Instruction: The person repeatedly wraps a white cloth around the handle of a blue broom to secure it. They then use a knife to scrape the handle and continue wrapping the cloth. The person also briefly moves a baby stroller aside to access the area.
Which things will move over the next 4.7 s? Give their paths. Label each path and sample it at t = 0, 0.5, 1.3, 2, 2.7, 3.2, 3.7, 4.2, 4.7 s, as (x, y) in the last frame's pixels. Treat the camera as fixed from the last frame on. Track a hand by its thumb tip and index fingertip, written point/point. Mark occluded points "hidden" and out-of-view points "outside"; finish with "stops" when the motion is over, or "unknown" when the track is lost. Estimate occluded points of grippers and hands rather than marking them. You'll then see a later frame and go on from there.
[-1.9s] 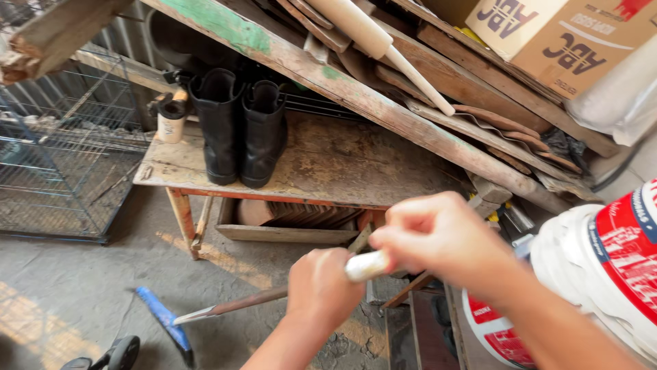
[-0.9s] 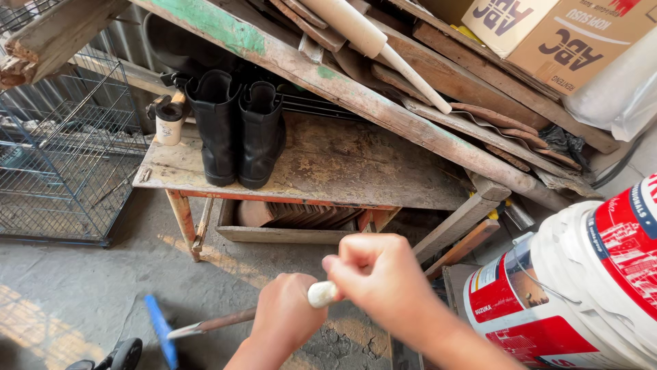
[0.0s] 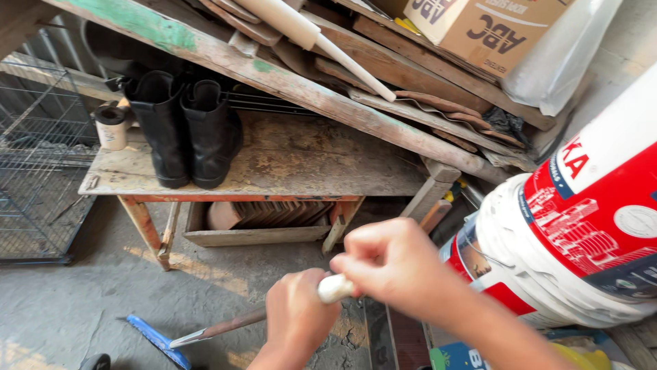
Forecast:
blue broom with long brown handle: (246, 320) (322, 258) (293, 328) outside outside hidden hidden outside outside
left hand: (332, 287)/(330, 284) (387, 263)/(385, 262) (374, 282)/(365, 287) outside outside outside outside outside outside
right hand: (334, 263)/(368, 282) (343, 253)/(369, 260) (413, 260)/(449, 285) outside outside unknown

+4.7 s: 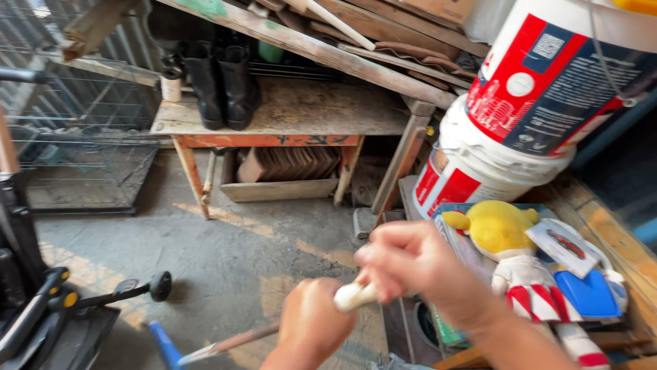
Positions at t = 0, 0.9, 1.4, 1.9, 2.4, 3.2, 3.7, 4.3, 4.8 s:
blue broom with long brown handle: (257, 334) (354, 266) (367, 257) (380, 227) (320, 283) (335, 259) (376, 224) (348, 233) (342, 261)
left hand: (346, 302)/(344, 304) (437, 260)/(431, 261) (432, 272)/(422, 275) (445, 236)/(440, 235) (387, 283)/(381, 289) (398, 268)/(391, 272) (444, 233)/(434, 234) (417, 233)/(411, 235) (404, 271)/(397, 272)
right hand: (363, 250)/(389, 281) (468, 196)/(501, 226) (414, 246)/(439, 259) (453, 199)/(471, 220) (393, 241)/(412, 258) (395, 236)/(416, 252) (429, 200)/(452, 216) (421, 188)/(446, 213) (393, 255)/(420, 262)

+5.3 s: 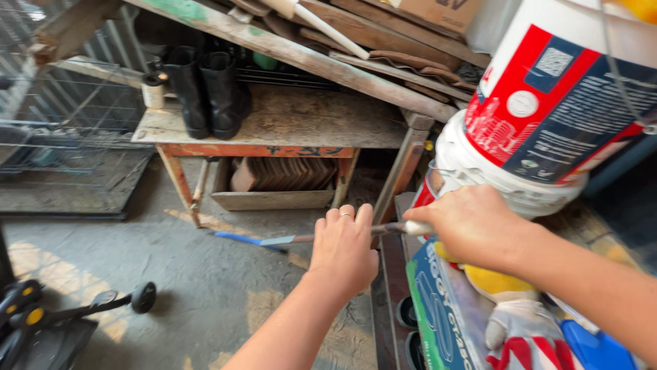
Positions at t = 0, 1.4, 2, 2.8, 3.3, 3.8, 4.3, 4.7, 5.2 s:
blue broom with long brown handle: (306, 238) outside outside outside outside outside outside outside outside
left hand: (369, 253)/(366, 224) outside outside outside outside outside outside outside outside
right hand: (441, 240)/(409, 218) outside outside outside outside outside outside outside outside

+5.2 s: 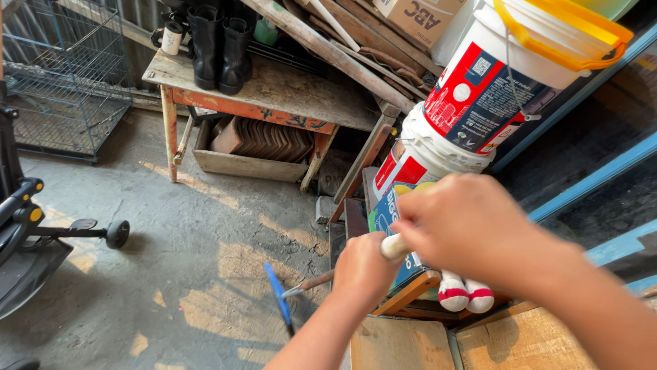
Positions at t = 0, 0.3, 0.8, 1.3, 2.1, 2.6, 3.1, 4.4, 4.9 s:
blue broom with long brown handle: (322, 279) (269, 320) (293, 293) (229, 344) (248, 303) (285, 258) (258, 297) (367, 266) (307, 314)
left hand: (401, 255)/(394, 253) (343, 288)/(338, 294) (374, 262)/(368, 262) (340, 281)/(324, 299) (342, 265)/(331, 277) (344, 266)/(337, 266) (350, 263)/(347, 263) (434, 266)/(432, 257) (368, 294)/(362, 294)
right hand: (392, 235)/(411, 230) (354, 274)/(367, 270) (355, 242)/(375, 240) (347, 267)/(361, 262) (347, 248)/(348, 245) (323, 262)/(327, 261) (372, 221)/(375, 220) (416, 244)/(414, 246) (397, 259)/(393, 266)

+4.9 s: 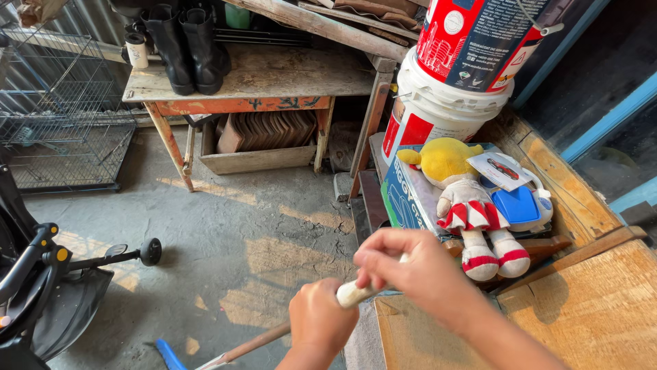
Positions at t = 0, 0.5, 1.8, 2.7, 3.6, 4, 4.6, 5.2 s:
blue broom with long brown handle: (269, 336) (258, 257) outside (290, 322) (312, 286) (306, 254) (285, 270) (270, 287)
left hand: (352, 293)/(346, 293) (330, 236)/(328, 228) (285, 317)/(281, 317) (415, 295)/(407, 288) (402, 271)/(403, 269) (405, 225)/(401, 225) (384, 243)/(379, 240) (372, 244)/(369, 249)
right hand: (359, 258)/(357, 267) (280, 235)/(286, 230) (259, 284)/(263, 288) (424, 230)/(412, 238) (360, 225)/(364, 229) (385, 154)/(384, 165) (334, 169)/(336, 180) (328, 180)/(330, 193)

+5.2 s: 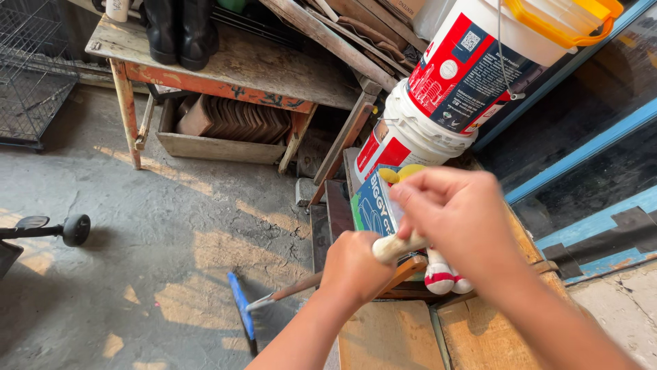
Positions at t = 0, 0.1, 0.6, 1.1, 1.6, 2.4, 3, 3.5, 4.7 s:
blue broom with long brown handle: (305, 284) (312, 271) (291, 294) (329, 292) (330, 294) (320, 305) outside outside outside
left hand: (392, 253)/(385, 256) (402, 239)/(397, 244) (372, 274)/(368, 271) (408, 265)/(404, 259) (422, 263)/(408, 263) (417, 268)/(406, 271) (343, 317)/(340, 319) (300, 337)/(299, 337) outside
right hand: (397, 193)/(392, 204) (411, 177)/(407, 190) (387, 214)/(381, 226) (387, 231)/(387, 236) (456, 201)/(450, 211) (449, 207)/(442, 218) (366, 264)/(362, 281) (275, 335)/(284, 336) outside

